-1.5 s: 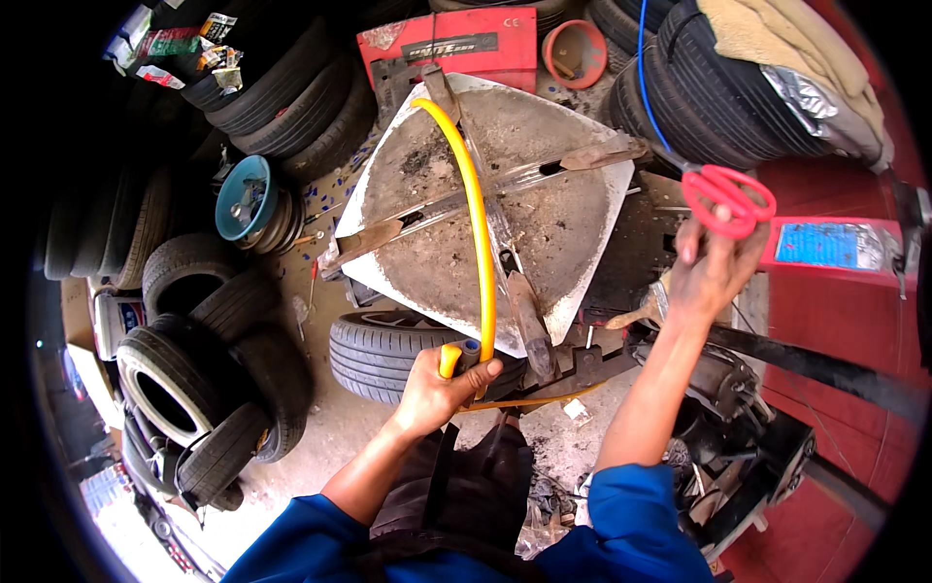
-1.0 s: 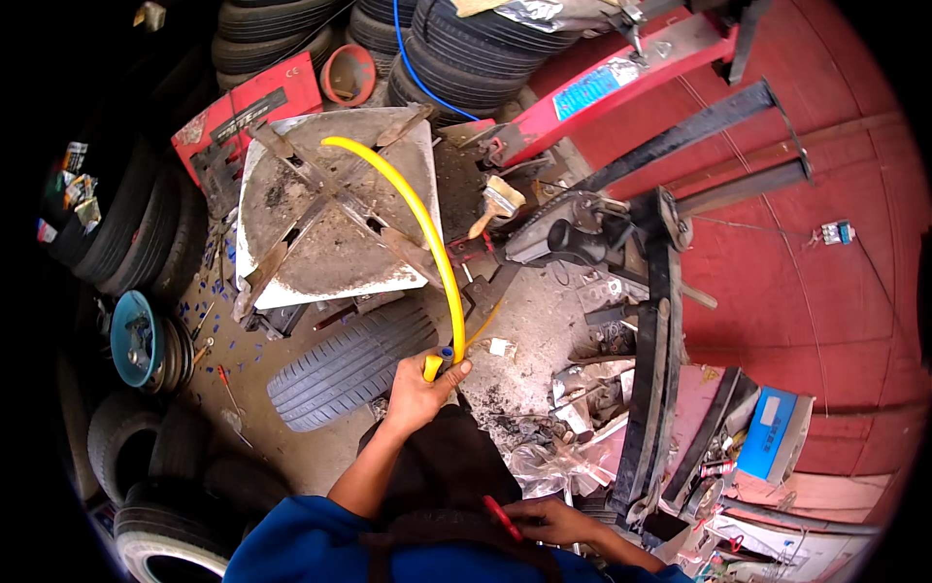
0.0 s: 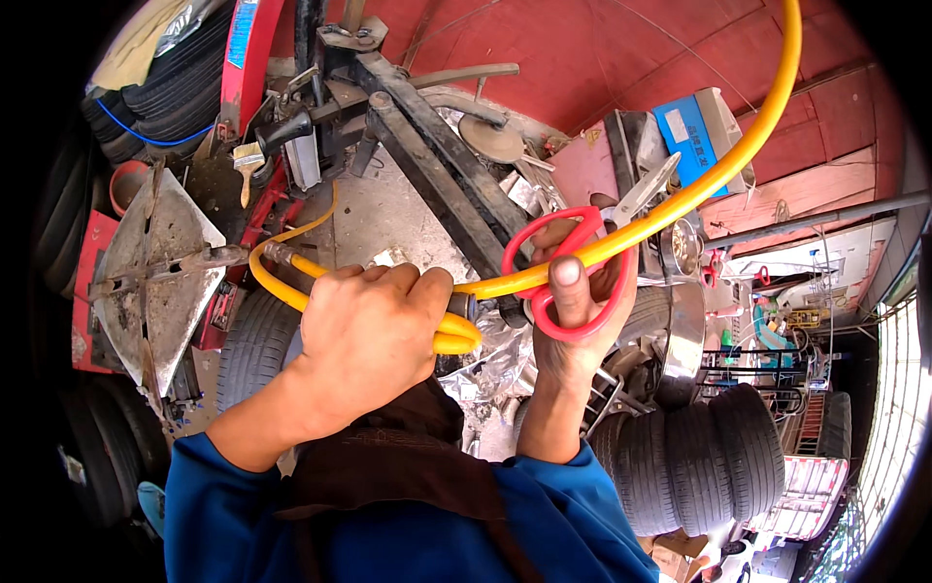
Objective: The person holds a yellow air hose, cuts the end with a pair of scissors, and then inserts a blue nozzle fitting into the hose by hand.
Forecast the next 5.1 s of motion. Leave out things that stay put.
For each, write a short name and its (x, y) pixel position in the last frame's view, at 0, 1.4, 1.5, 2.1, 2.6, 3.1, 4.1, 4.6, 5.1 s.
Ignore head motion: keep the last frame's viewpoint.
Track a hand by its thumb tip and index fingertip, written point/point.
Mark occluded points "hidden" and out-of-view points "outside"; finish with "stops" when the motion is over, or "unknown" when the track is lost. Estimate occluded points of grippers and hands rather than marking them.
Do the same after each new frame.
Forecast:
red-handled scissors: (590, 245) (627, 174) (615, 165) (571, 142) (574, 129) (508, 92) (508, 133) (510, 154) (511, 174)
yellow air hose with metal coupler: (488, 289) (492, 360) (487, 357) (421, 341) (387, 341) (400, 292) (416, 306) (401, 312) (399, 322)
long yellow hose with gray and blue fitting: (460, 308) (467, 322) (458, 329) (369, 320) (333, 317) (334, 301) (340, 322) (338, 328) (334, 334)
short curved yellow hose piece: (757, 131) (677, 128) (667, 126) (592, 99) (558, 90) outside outside outside outside
left hand: (415, 324)/(428, 289) (475, 370)/(465, 347) (475, 378)/(465, 366) (410, 366)/(413, 352) (361, 361)/(380, 352) (392, 312)/(388, 283) (404, 330)/(396, 294) (394, 335)/(382, 303) (391, 343)/(382, 312)
right hand: (553, 259)/(592, 208) (679, 180)/(669, 142) (668, 176)/(659, 132) (606, 133)/(583, 92) (570, 107)/(533, 116) (459, 83)/(448, 58) (470, 144)/(451, 103) (468, 173)/(454, 116) (456, 204)/(457, 123)

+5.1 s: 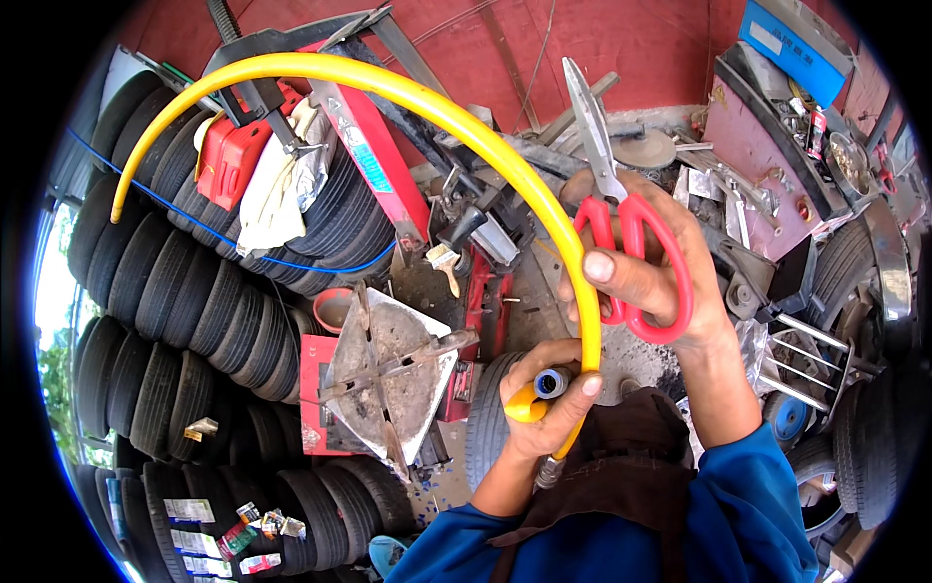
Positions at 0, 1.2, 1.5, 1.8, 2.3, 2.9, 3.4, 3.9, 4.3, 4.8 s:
red-handled scissors: (620, 219) (642, 291) (663, 306) (701, 351) (699, 368) (701, 374) (717, 460) (732, 502) (731, 498) (720, 474)
yellow air hose with metal coupler: (590, 361) (592, 369) (574, 366) (596, 374) (615, 376) (615, 381) (685, 416) (727, 451) (724, 444) (701, 410)
long yellow hose with gray and blue fitting: (549, 383) (555, 361) (537, 367) (563, 373) (593, 376) (587, 378) (667, 406) (721, 433) (717, 423) (680, 395)
short curved yellow hose piece: (357, 73) (489, 97) (558, 118) (691, 101) (762, 159) (707, 151) (730, 292) (781, 354) (781, 350) (786, 337)
left hand: (597, 379)/(586, 356) (589, 376)/(592, 366) (576, 380)/(578, 382) (603, 389)/(589, 399) (619, 397)/(592, 404) (613, 401)/(593, 403) (685, 434)/(677, 423) (718, 468)/(721, 448) (717, 458)/(717, 443) (697, 430)/(692, 404)
right hand: (584, 266)/(565, 197) (587, 324)/(587, 252) (636, 354)/(629, 278) (686, 433)/(666, 315) (682, 426)/(662, 334) (696, 389)/(678, 366) (699, 477)/(701, 446) (714, 508)/(742, 466) (715, 505)/(734, 473) (692, 490)/(723, 438)

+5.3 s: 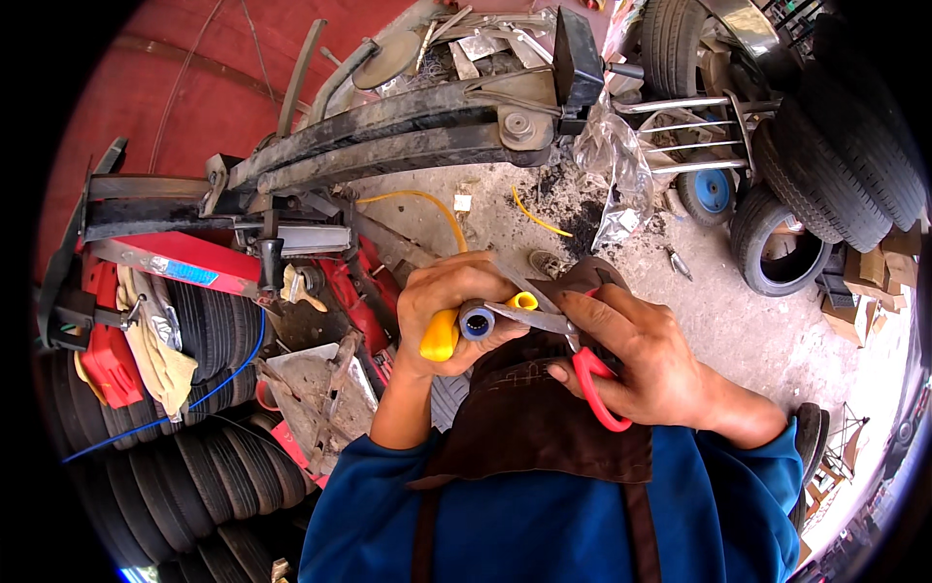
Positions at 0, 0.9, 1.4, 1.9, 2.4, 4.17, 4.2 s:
red-handled scissors: (578, 350) (591, 357) (597, 368) (601, 370) (601, 366) (537, 283) (521, 281)
yellow air hose with metal coupler: (521, 303) (544, 308) (550, 318) (550, 318) (554, 317) (340, 438) (343, 438)
long yellow hose with gray and blue fitting: (476, 322) (517, 345) (504, 344) (504, 334) (514, 336) (326, 450) (328, 450)
left hand: (532, 332)/(508, 297) (552, 326)/(528, 301) (555, 338)/(531, 318) (550, 352)/(530, 319) (559, 350)/(539, 319) (340, 448)/(330, 423) (345, 451)/(334, 425)
right hand: (557, 375)/(560, 301) (571, 381)/(581, 298) (586, 381)/(585, 321) (580, 388)/(587, 323) (573, 390)/(584, 316) (535, 294)/(531, 262) (518, 290)/(511, 255)

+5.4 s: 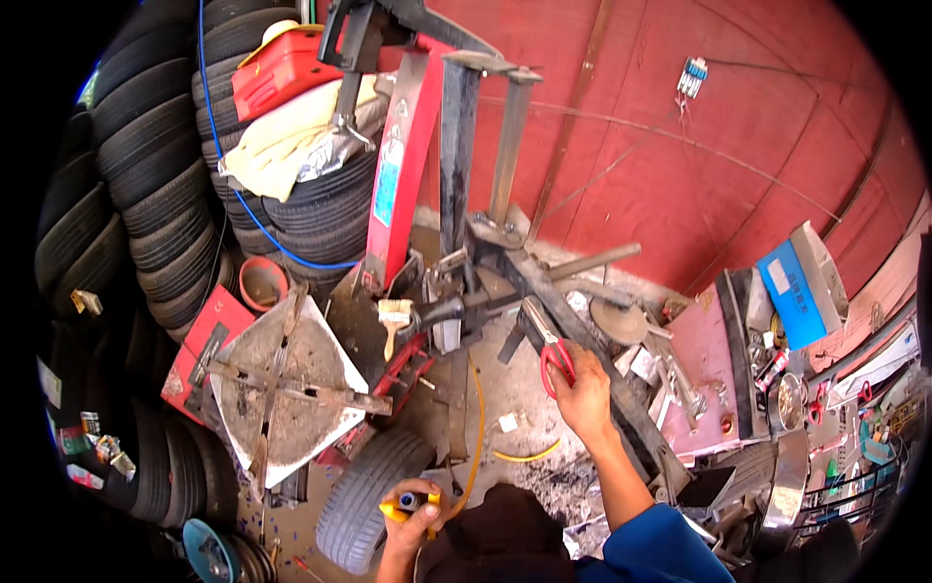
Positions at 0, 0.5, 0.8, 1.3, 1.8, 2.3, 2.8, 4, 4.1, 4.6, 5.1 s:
red-handled scissors: (550, 350) (487, 42) (458, 64) (454, 68) (454, 68) hidden hidden hidden hidden hidden hidden
yellow air hose with metal coupler: (433, 503) (402, 477) (410, 469) (396, 382) (399, 410) (452, 406) (454, 445) (485, 445) (486, 444) (491, 465) (491, 475)
long yellow hose with gray and blue fitting: (409, 501) (378, 479) (388, 473) (367, 369) (371, 389) (400, 409) (422, 451) (462, 450) (464, 449) (473, 470) (479, 483)
left hand: (434, 510)/(432, 491) (399, 478)/(395, 464) (413, 471)/(404, 460) (390, 364)/(389, 350) (394, 389)/(398, 370) (418, 428)/(407, 390) (437, 466)/(431, 435) (480, 470)/(476, 432) (485, 467)/(482, 434) (494, 484)/(486, 452) (481, 499)/(481, 461)
right hand: (554, 367)/(568, 340) (487, 42)/(502, 36) (453, 48)/(462, 40) (406, 335)/(404, 304) (399, 421)/(402, 388) (467, 420)/(446, 398) (488, 455)/(460, 426) (529, 439)/(504, 420) (528, 441)/(506, 420) (528, 458)/(511, 438) (521, 475)/(506, 454)

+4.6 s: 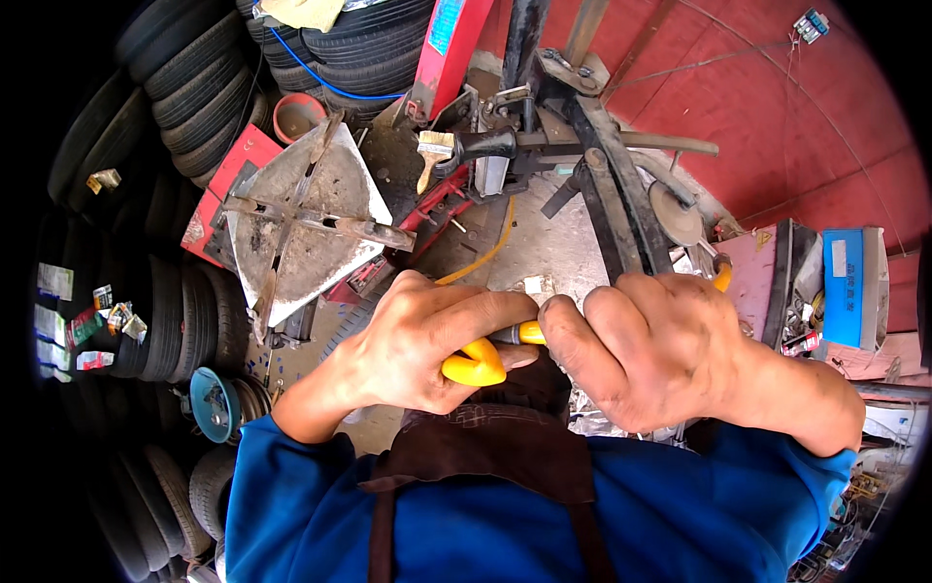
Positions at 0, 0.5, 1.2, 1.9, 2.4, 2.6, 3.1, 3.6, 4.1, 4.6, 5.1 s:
yellow air hose with metal coupler: (533, 332) (529, 347) (519, 322) (522, 450) (515, 435) (514, 434) (500, 408) (505, 391) (682, 270) (715, 345) (732, 576)
long yellow hose with gray and blue fitting: (507, 334) (508, 353) (495, 324) (502, 448) (497, 434) (500, 439) (483, 418) (479, 394) (629, 270) (613, 359) (636, 528)
left hand: (527, 359)/(532, 313) (502, 373)/(520, 323) (493, 352)/(494, 307) (495, 467)/(505, 437) (499, 455)/(509, 425) (490, 458)/(505, 425) (473, 444)/(482, 406) (470, 418)/(474, 381) (384, 337)/(398, 310) (437, 387)/(443, 374) (576, 471)/(595, 449)
right hand: (582, 337)/(571, 303) (566, 357)/(557, 324) (531, 343)/(555, 329) (557, 464)/(552, 445) (540, 449)/(543, 432) (518, 450)/(541, 440) (493, 417)/(523, 420) (515, 408)/(534, 397) (671, 290)/(656, 258) (755, 334)/(752, 302) unknown

